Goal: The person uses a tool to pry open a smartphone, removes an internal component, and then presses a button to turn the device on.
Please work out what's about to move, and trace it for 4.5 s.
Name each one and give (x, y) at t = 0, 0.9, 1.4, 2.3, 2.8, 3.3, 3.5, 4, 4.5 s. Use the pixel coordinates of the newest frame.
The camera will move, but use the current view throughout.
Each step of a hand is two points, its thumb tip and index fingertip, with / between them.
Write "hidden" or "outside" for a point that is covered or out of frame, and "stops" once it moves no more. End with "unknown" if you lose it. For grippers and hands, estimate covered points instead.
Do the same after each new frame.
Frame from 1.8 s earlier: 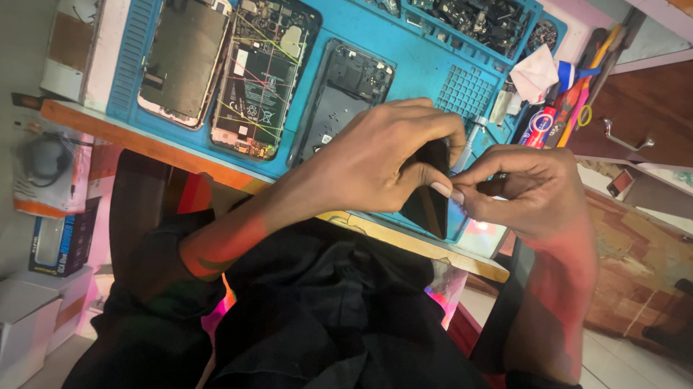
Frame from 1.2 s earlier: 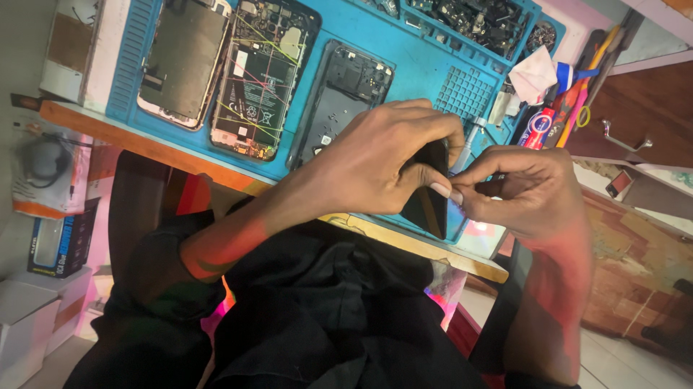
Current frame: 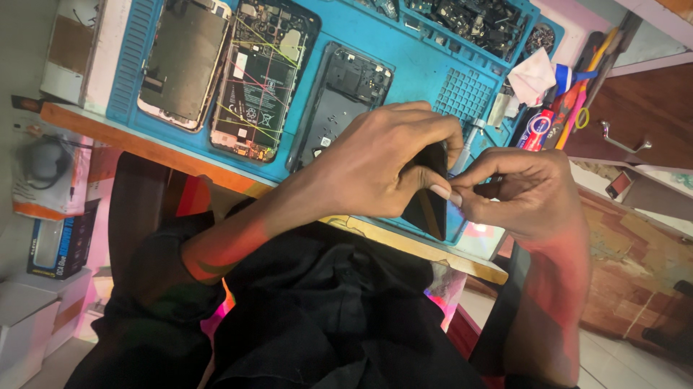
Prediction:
black OPPO smartphone: (429, 198) (423, 184) (422, 154) (400, 143) (386, 120) (390, 103) (397, 104) (411, 115) (419, 124)
left hand: (441, 184)/(439, 156) (455, 185)/(441, 140) (420, 100)/(432, 64) (425, 149)/(403, 85) (394, 105)/(366, 74) (371, 88)/(358, 50) (377, 97)/(362, 34) (375, 129)/(381, 25) (364, 141)/(396, 31)
right hand: (456, 200)/(460, 189) (451, 198)/(444, 171) (443, 169)/(432, 150) (438, 155)/(431, 152) (460, 139)/(420, 140) (473, 160)/(421, 144) (488, 156)/(449, 129) (484, 138)/(453, 136) (484, 123)/(408, 140)

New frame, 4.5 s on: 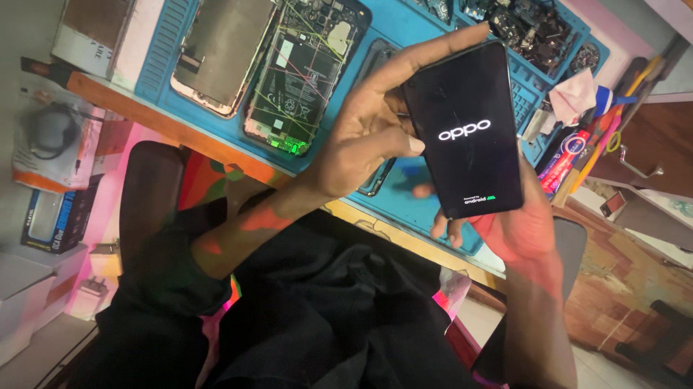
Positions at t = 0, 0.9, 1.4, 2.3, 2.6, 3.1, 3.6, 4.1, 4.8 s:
black OPPO smartphone: (465, 133) (464, 141) (463, 144) (451, 146) (451, 148) (485, 133) (486, 141) (479, 139) (475, 144)
left hand: (415, 147)/(464, 34) (411, 159)/(465, 45) (424, 155)/(469, 49) (437, 141)/(458, 64) (440, 135)/(463, 62) (431, 106)/(462, 43) (436, 114)/(458, 64) (432, 113)/(459, 55) (443, 127)/(457, 66)
right hand: (527, 138)/(442, 146) (536, 145)/(435, 148) (531, 147)/(427, 157) (505, 153)/(436, 154) (510, 152)/(433, 148) (539, 141)/(456, 121) (549, 147)/(453, 139) (536, 156)/(451, 136) (539, 157)/(448, 150)

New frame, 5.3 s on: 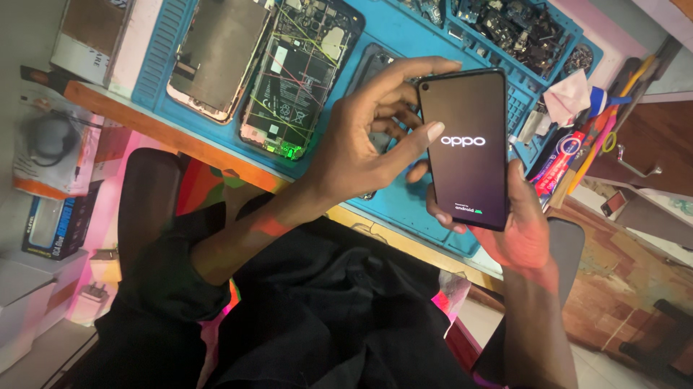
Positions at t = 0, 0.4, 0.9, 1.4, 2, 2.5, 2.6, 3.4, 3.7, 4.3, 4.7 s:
black OPPO smartphone: (465, 147) (463, 147) (464, 143) (464, 143) (461, 143) (461, 142) (461, 141) (460, 143) (461, 143) (461, 141) (483, 153)
left hand: (435, 130)/(445, 74) (433, 125)/(445, 75) (424, 118)/(439, 74) (427, 119)/(441, 73) (427, 124)/(441, 75) (429, 121)/(442, 72) (428, 121)/(441, 70) (429, 122)/(443, 66) (426, 121)/(437, 67) (434, 124)/(441, 63) (428, 114)/(442, 78)
right hand: (529, 155)/(437, 157) (522, 148)/(437, 149) (521, 145)/(440, 145) (519, 144)/(438, 147) (516, 144)/(437, 147) (518, 141)/(436, 143) (518, 140)/(436, 141) (515, 143)/(436, 145) (515, 144)/(436, 146) (506, 154)/(441, 150) (533, 158)/(445, 139)

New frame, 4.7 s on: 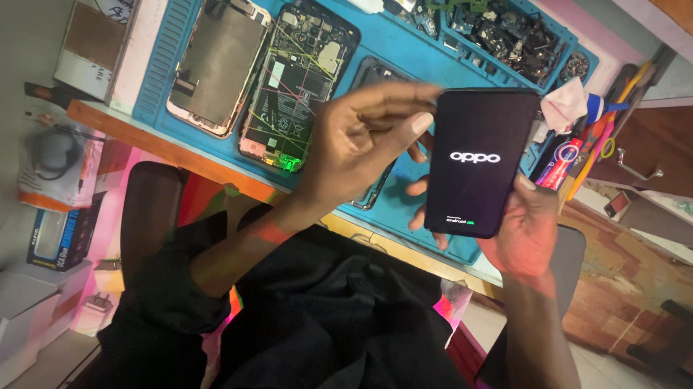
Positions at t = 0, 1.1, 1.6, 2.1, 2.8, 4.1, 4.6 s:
black OPPO smartphone: (478, 161) (468, 171) (464, 169) (460, 165) (454, 156) (455, 151) (482, 158)
left hand: (422, 125)/(435, 89) (422, 144)/(425, 119) (415, 140)/(418, 121) (411, 130)/(416, 108) (412, 116)/(413, 89) (453, 187)/(448, 75) (437, 159)/(453, 79)
right hand: (526, 166)/(441, 147) (521, 184)/(445, 143) (499, 197)/(445, 139) (493, 190)/(440, 142) (486, 182)/(435, 149) (448, 196)/(470, 130) (518, 190)/(462, 168)

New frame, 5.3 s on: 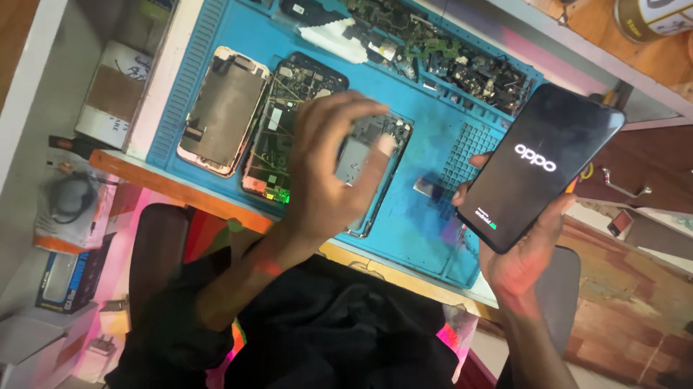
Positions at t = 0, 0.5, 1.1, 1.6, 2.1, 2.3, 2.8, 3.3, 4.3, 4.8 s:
black OPPO smartphone: (535, 164) (519, 163) (510, 167) (506, 167) (508, 164) (509, 165) (508, 167) (508, 168) (510, 172) (509, 165)
dark grey phone back housing: (360, 164) (360, 164) (360, 164) (360, 164) (360, 164) (360, 164) (360, 164) (360, 164) (360, 164) (362, 131)
left hand: (377, 148)/(374, 114) (388, 200)/(383, 123) (375, 195)/(381, 128) (371, 191)/(377, 130) (384, 174)/(387, 118) (379, 178)/(377, 126) (370, 208)/(374, 160) (363, 200)/(362, 191) (545, 345)/(551, 326) (368, 201)/(353, 182)
right hand: (577, 197)/(515, 152) (561, 190)/(499, 148) (554, 191)/(487, 151) (554, 192)/(484, 150) (554, 188)/(478, 154) (557, 190)/(481, 154) (559, 194)/(481, 154) (559, 196)/(478, 155) (578, 197)/(496, 148) (568, 187)/(495, 149)

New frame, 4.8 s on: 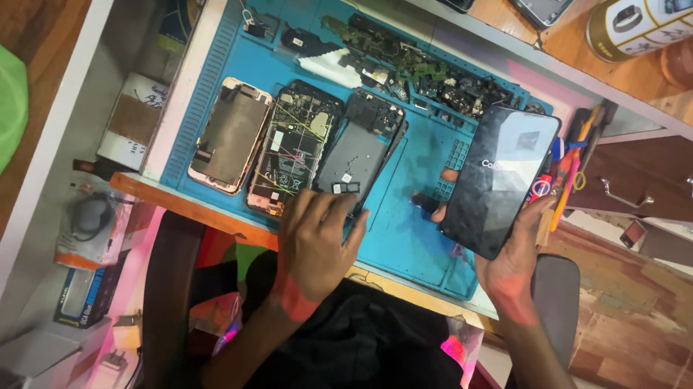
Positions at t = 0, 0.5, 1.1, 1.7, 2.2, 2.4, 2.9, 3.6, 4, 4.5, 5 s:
dark grey phone back housing: (360, 150) (363, 156) (360, 154) (375, 142) (380, 154) (380, 155) (380, 156) (358, 172) stops
left hand: (367, 216)/(353, 198) (360, 217)/(357, 210) (360, 219)/(355, 210) (393, 173)/(386, 103) (388, 169)/(385, 100) (386, 172)/(380, 99) (386, 173)/(373, 116) (381, 205)/(364, 139) (383, 204)/(368, 151) (382, 208)/(366, 160) (379, 205)/(365, 160)
right hand: (552, 197)/(486, 164) (552, 196)/(487, 161) (550, 195)/(488, 155) (550, 201)/(514, 150) (550, 197)/(480, 159) (550, 198)/(479, 159) (552, 199)/(483, 159) (543, 202)/(473, 164) stops

